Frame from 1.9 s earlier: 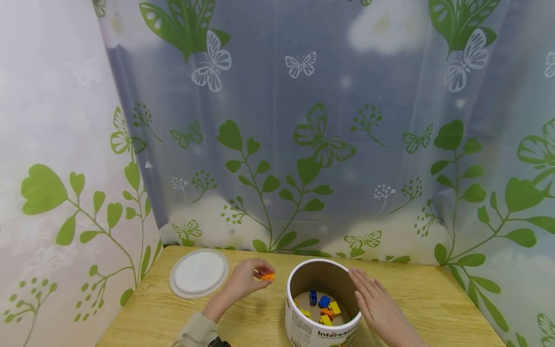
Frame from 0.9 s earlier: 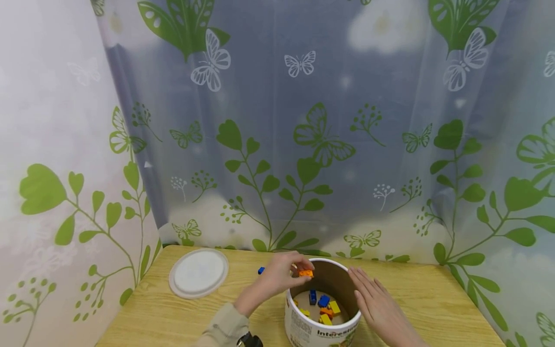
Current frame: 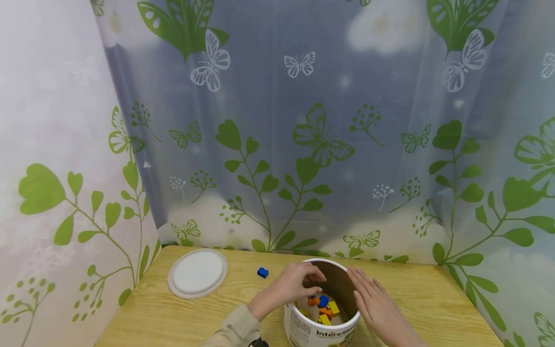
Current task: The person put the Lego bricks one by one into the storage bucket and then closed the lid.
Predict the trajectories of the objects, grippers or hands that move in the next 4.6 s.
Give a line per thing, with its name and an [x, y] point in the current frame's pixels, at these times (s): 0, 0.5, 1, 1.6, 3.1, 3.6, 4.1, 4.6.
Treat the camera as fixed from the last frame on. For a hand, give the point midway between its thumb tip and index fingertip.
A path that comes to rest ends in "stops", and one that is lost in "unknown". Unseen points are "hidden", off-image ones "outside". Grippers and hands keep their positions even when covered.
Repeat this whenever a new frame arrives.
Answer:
blue Lego brick: [263, 273] [263, 273] [262, 272] [262, 271] [270, 270] [280, 265] [305, 271] [313, 282]
left hand: [321, 279] [314, 264] [285, 254] [271, 262] [276, 265] [285, 260] [309, 266] [317, 278]

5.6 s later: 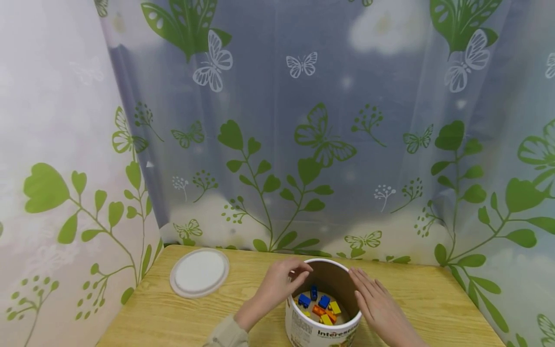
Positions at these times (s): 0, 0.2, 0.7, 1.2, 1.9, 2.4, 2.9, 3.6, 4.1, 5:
round white bucket lid: [199, 273] [199, 273] [199, 273] [199, 273] [199, 273] [198, 271] [204, 277] [214, 302] [213, 305] [216, 275]
left hand: [309, 267] [308, 271] [288, 268] [245, 256] [182, 264] [176, 273] [179, 279] [190, 293] [188, 293] [191, 261]
right hand: [347, 276] [347, 276] [330, 264] [272, 262] [243, 265] [246, 275] [247, 278] [249, 288] [247, 292] [255, 263]

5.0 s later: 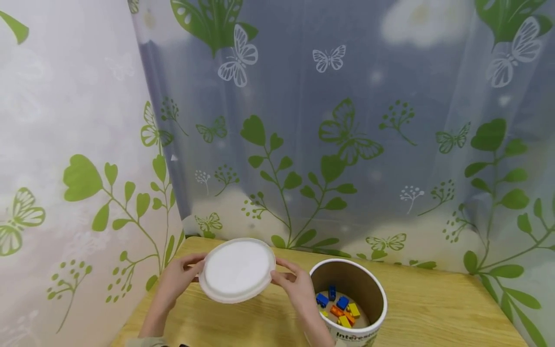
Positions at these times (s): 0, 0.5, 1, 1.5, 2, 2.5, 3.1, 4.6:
round white bucket lid: [238, 270] [273, 264] [307, 267] [328, 270] [336, 268] [340, 255] [344, 277] hidden
left hand: [211, 254] [243, 247] [274, 248] [290, 250] [295, 251] [298, 243] [306, 256] unknown
right hand: [274, 260] [309, 254] [342, 260] [362, 265] [371, 263] [377, 256] [375, 267] unknown

